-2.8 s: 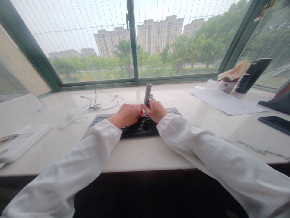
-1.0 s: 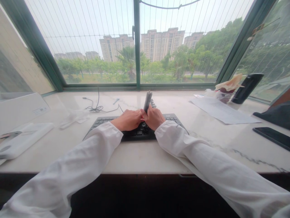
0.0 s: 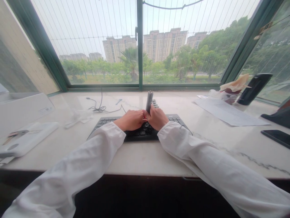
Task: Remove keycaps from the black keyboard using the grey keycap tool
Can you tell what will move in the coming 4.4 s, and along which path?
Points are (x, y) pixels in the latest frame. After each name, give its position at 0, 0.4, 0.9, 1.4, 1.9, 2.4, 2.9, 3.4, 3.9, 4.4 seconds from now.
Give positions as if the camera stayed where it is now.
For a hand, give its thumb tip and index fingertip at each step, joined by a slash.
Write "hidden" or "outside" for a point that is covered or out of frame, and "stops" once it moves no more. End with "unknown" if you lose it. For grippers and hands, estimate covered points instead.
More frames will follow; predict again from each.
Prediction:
grey keycap tool: (149, 102) (150, 102) (150, 101) (152, 102) (153, 96) (165, 93) (151, 101) (155, 100) (157, 98) (160, 103)
left hand: (145, 119)/(143, 119) (147, 119)/(143, 118) (145, 119)/(143, 118) (145, 120)/(145, 118) (147, 120)/(146, 119) (146, 114)/(146, 111) (147, 113)/(146, 110) (147, 113)/(144, 111) (145, 112)/(144, 111) (141, 111)/(139, 111)
right hand: (144, 111)/(148, 111) (145, 110)/(148, 111) (145, 110)/(148, 112) (145, 110)/(149, 111) (145, 106)/(148, 105) (157, 99)/(157, 105) (152, 109)/(151, 115) (147, 111)/(152, 112) (152, 107)/(154, 111) (162, 107)/(164, 109)

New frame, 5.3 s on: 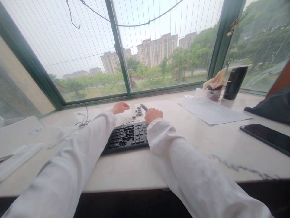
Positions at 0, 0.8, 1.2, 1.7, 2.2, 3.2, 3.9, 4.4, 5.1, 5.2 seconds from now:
grey keycap tool: (145, 108) (145, 110) (145, 110) (145, 110) (141, 107) (135, 106) (129, 113) (127, 113) stops
left hand: (131, 109)/(129, 108) (137, 110)/(136, 109) (137, 110)/(136, 110) (137, 110)/(134, 108) (124, 109)/(123, 110) (122, 136)/(123, 133) (119, 130)/(121, 131) (123, 134)/(121, 131) (122, 135)/(124, 132) (122, 135)/(124, 132)
right hand: (147, 113)/(148, 115) (147, 114)/(149, 115) (147, 115)/(149, 115) (147, 115)/(148, 116) (143, 111)/(146, 114) (126, 112)/(133, 119) (119, 120)/(127, 127) (119, 127)/(126, 126) stops

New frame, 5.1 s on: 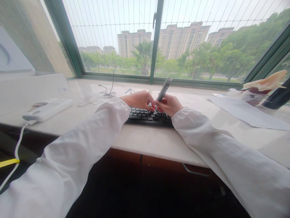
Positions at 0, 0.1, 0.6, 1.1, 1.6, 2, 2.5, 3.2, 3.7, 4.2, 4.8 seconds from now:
right hand: (153, 102)/(157, 105) (153, 102)/(157, 105) (153, 107)/(157, 104) (155, 106)/(156, 103) (154, 106)/(155, 102) (155, 106)/(156, 102) (154, 106)/(155, 101) stops

